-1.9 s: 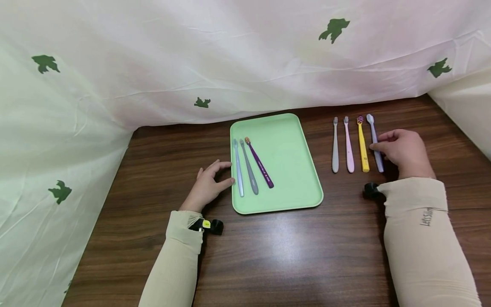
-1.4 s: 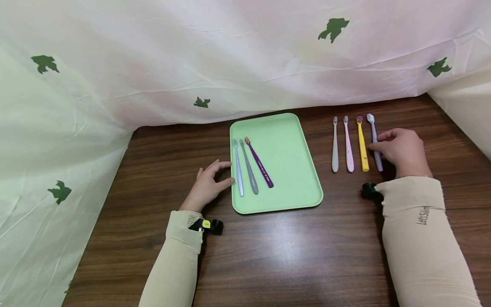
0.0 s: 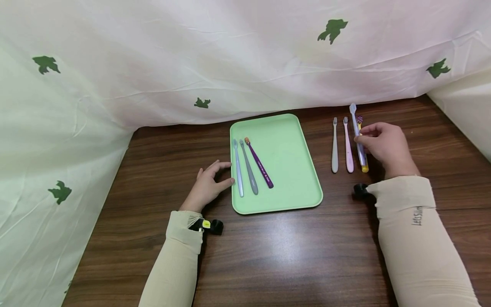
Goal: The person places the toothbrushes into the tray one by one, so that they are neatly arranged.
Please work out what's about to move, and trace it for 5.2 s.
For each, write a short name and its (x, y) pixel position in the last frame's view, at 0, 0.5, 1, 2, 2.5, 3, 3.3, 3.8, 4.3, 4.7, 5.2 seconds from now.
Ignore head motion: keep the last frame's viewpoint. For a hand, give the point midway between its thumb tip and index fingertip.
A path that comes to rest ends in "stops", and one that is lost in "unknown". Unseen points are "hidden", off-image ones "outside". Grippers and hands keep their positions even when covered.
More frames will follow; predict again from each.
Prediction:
pale lavender-blue toothbrush: (357, 135) (346, 136) (335, 138) (318, 143) (304, 148) (289, 155) (284, 156) (280, 155) (276, 157) (275, 159) (275, 163)
right hand: (365, 135) (353, 136) (341, 138) (324, 144) (309, 149) (294, 156) (290, 157) (285, 157) (281, 158) (280, 159) (279, 165)

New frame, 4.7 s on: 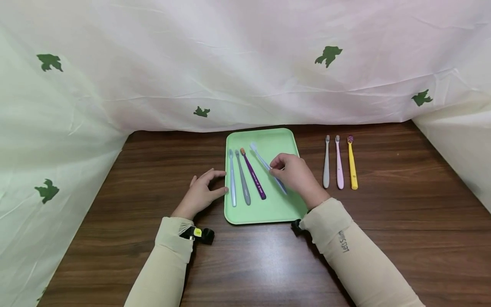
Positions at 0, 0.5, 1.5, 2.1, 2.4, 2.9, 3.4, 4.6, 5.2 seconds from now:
right hand: (274, 170) (273, 176) (279, 182) (277, 181) (278, 180) (279, 178) (284, 172) (323, 153) (341, 149)

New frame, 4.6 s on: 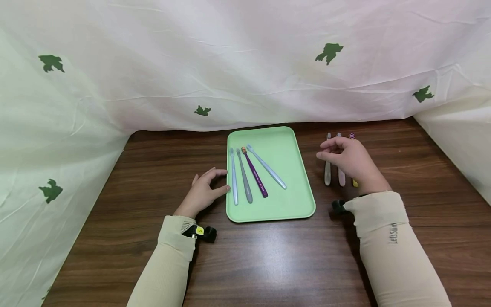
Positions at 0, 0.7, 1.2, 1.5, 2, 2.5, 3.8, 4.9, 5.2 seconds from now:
yellow toothbrush: (354, 160) (354, 160) (354, 160) (354, 160) (353, 160) (353, 160) (346, 158) (311, 158) (302, 160)
right hand: (324, 151) (342, 147) (349, 146) (354, 147) (360, 151) (360, 157) (351, 155) (316, 157) (306, 159)

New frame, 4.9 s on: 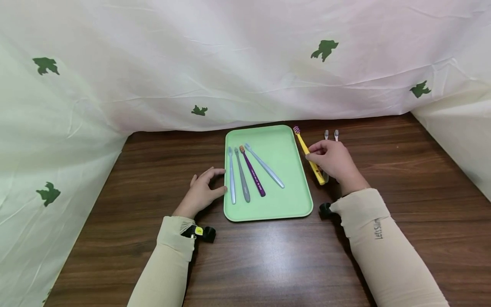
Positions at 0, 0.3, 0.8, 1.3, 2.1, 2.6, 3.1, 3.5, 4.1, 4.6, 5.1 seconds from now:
yellow toothbrush: (308, 156) (300, 158) (289, 160) (285, 166) (284, 169) (284, 169) (282, 165) (279, 161) (277, 160) stops
right hand: (313, 154) (304, 157) (293, 160) (289, 166) (288, 170) (292, 176) (294, 177) (293, 175) stops

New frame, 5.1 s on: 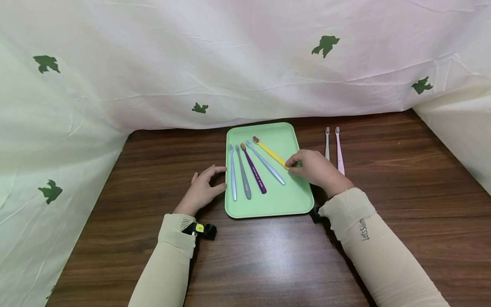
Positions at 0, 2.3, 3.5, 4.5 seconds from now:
pink toothbrush: (339, 153) (340, 154) (338, 153) (327, 146)
right hand: (292, 169) (342, 147) (343, 155) (334, 148)

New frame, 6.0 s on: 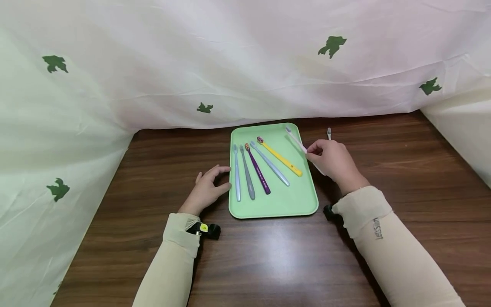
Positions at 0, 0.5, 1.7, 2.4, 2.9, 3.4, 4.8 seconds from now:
pink toothbrush: (305, 151) (294, 150) (284, 150) stops
right hand: (313, 154) (301, 154) (290, 154) (291, 156) (294, 154) (303, 154) (337, 153)

